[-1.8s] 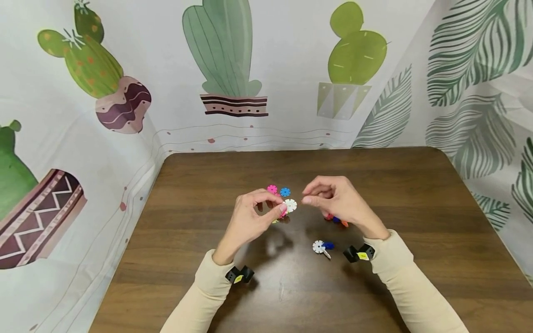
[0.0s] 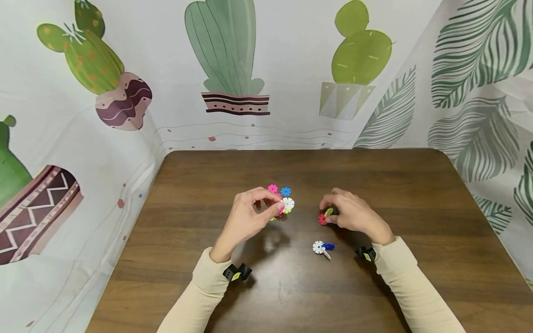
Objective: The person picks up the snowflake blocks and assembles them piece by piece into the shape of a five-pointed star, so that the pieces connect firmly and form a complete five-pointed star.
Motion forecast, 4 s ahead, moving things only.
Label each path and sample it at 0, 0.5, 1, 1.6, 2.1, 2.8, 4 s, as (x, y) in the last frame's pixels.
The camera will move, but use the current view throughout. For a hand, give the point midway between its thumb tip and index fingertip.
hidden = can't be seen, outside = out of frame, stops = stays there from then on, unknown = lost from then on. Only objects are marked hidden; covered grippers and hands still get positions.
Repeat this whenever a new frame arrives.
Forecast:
white, pink, brown and lime snowflake assembly: (284, 209) (284, 209) (284, 209) (284, 209) (288, 213) (291, 218) (286, 220)
red, lime and light blue snowflake cluster: (326, 216) (326, 216) (325, 211) (315, 200) (312, 198) (305, 206) (306, 212)
left hand: (284, 206) (284, 206) (285, 206) (285, 207) (287, 212) (292, 217) (294, 222)
right hand: (325, 217) (326, 220) (322, 215) (318, 199) (318, 197) (311, 205) (311, 213)

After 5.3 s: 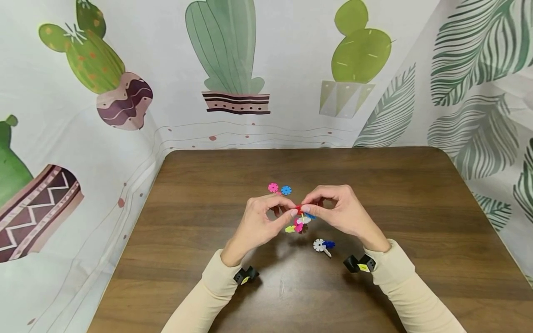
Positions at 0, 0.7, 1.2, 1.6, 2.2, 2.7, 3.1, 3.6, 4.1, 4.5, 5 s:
white, pink, brown and lime snowflake assembly: (299, 226) (305, 219) (315, 221) (315, 221) (291, 211) (275, 202) (272, 200) (275, 202) stops
red, lime and light blue snowflake cluster: (303, 213) (298, 203) (299, 207) (298, 209) (278, 201) (259, 194) (256, 192) (259, 193) stops
lime snowflake block: (287, 207) (287, 207) (287, 207) (287, 207) (287, 207) (287, 207) (286, 207) (308, 208) (321, 208) stops
pink snowflake block: (273, 188) (273, 188) (273, 188) (273, 188) (273, 188) (273, 188) (273, 187) (295, 189) (308, 190) stops
pink snowflake block: (277, 193) hidden hidden hidden hidden hidden hidden (298, 199) (313, 199) stops
light blue snowflake block: (286, 191) (286, 191) (286, 191) (286, 191) (286, 191) (286, 191) hidden hidden hidden (320, 193) (323, 193)
left hand: (297, 213) (289, 205) (296, 212) (299, 216) (281, 206) (261, 196) (259, 194) (262, 196) (263, 197) stops
right hand: (304, 210) (310, 206) (309, 208) (308, 211) (304, 202) (292, 198) (284, 204) (304, 203) (316, 200) (323, 193) (323, 210)

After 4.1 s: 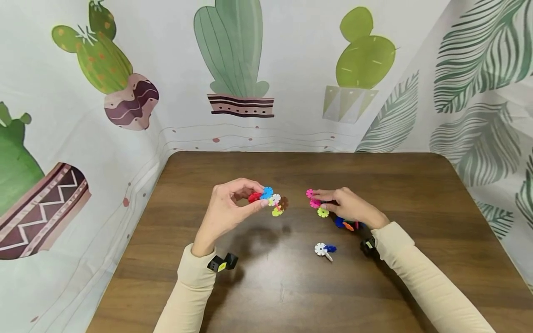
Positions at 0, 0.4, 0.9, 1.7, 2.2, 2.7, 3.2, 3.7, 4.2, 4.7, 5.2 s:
white, pink, brown and lime snowflake assembly: (279, 205) (279, 205) (281, 207) (285, 213) (287, 217) (291, 222) (292, 223) (297, 221) (302, 221) (295, 218) (303, 217)
red, lime and light blue snowflake cluster: (263, 196) (264, 196) (266, 196) (271, 200) (278, 204) (282, 208) (283, 209) (285, 210) (287, 212) (282, 206) (284, 211)
lime snowflake block: (323, 212) (323, 212) (322, 211) (316, 199) (309, 196) (301, 204) (299, 204) (300, 206) (299, 205) (297, 202) (295, 205)
left hand: (266, 200) (267, 199) (269, 201) (274, 205) (282, 207) (287, 212) stops
right hand: (318, 203) (325, 196) (324, 214) (319, 200) (314, 198) (306, 207) stops

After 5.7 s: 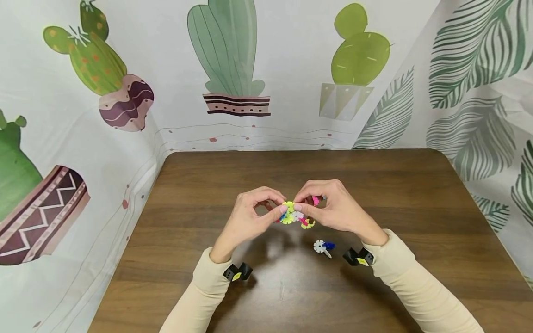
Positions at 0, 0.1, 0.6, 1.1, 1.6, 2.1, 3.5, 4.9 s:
white, pink, brown and lime snowflake assembly: (304, 220) (301, 221) (290, 218) (290, 218) (289, 218) (289, 219) (298, 233) (297, 237)
red, lime and light blue snowflake cluster: (284, 217) (283, 218) (275, 214) (275, 214) (275, 214) (276, 215) (286, 228) (286, 232)
dark blue, green and orange snowflake cluster: (343, 221) (343, 221) (343, 221) (343, 221) (343, 218) (337, 218) (306, 212) (305, 213)
lime snowflake block: (289, 207) (288, 206) (281, 202) (282, 202) (282, 202) (283, 204) (296, 218) (298, 225)
left hand: (287, 209) (286, 209) (280, 204) (280, 205) (280, 204) (281, 205) (294, 220) (296, 225)
right hand: (295, 209) (296, 208) (316, 193) (335, 209) (347, 222) (344, 220) (312, 212) (309, 217)

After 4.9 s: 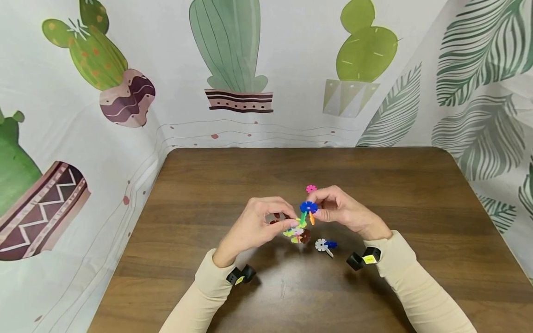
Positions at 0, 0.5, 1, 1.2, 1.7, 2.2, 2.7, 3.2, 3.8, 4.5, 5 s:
white, pink, brown and lime snowflake assembly: (299, 236) (301, 242) (306, 239) (305, 234) (284, 228) (288, 223) (292, 221) (293, 222) (300, 219) (314, 221) (320, 221)
red, lime and light blue snowflake cluster: (288, 231) (287, 229) (286, 228) (290, 227) (274, 212) (272, 209) (273, 208) (274, 207) (289, 215) (294, 223) (300, 223)
dark blue, green and orange snowflake cluster: (308, 212) (305, 204) (304, 200) (307, 202) (308, 204) (308, 203) (308, 202) (307, 201) (304, 194) (299, 202) (296, 205)
lime snowflake block: (301, 224) (299, 220) (298, 217) (299, 217) (296, 214) (294, 210) (295, 208) (295, 207) (296, 205) (298, 214) (297, 215)
left hand: (299, 224) (298, 219) (296, 217) (296, 218) (294, 214) (293, 210) (294, 207) (294, 207) (294, 204) (294, 203) (297, 209)
right hand: (311, 216) (308, 203) (308, 203) (310, 204) (313, 204) (313, 204) (312, 203) (311, 202) (314, 197) (308, 203) (306, 206)

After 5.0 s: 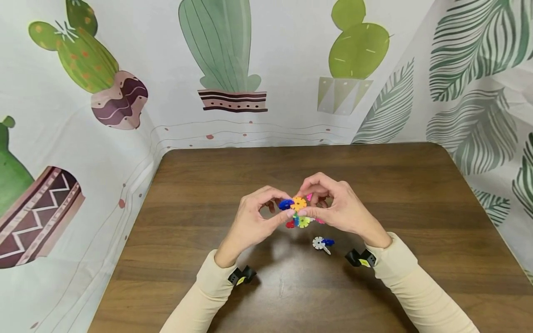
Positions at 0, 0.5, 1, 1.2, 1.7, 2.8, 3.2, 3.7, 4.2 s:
white, pink, brown and lime snowflake assembly: (316, 220) (313, 219) (306, 221) (304, 222) (300, 225) (308, 219) stops
red, lime and light blue snowflake cluster: (297, 222) (293, 223) (286, 226) (283, 226) (279, 227) (285, 223) (288, 222) stops
dark blue, green and orange snowflake cluster: (292, 204) (290, 207) (286, 205) (283, 203) stops
light blue snowflake block: hidden hidden (319, 192) (319, 192) (320, 191) (322, 186) (318, 183) (313, 184) (306, 195)
left hand: (294, 208) (294, 211) (290, 208) (288, 206) stops
right hand: (302, 205) (302, 207) (317, 186) (321, 180) (322, 188) (323, 187) (320, 186) (316, 187) (309, 198)

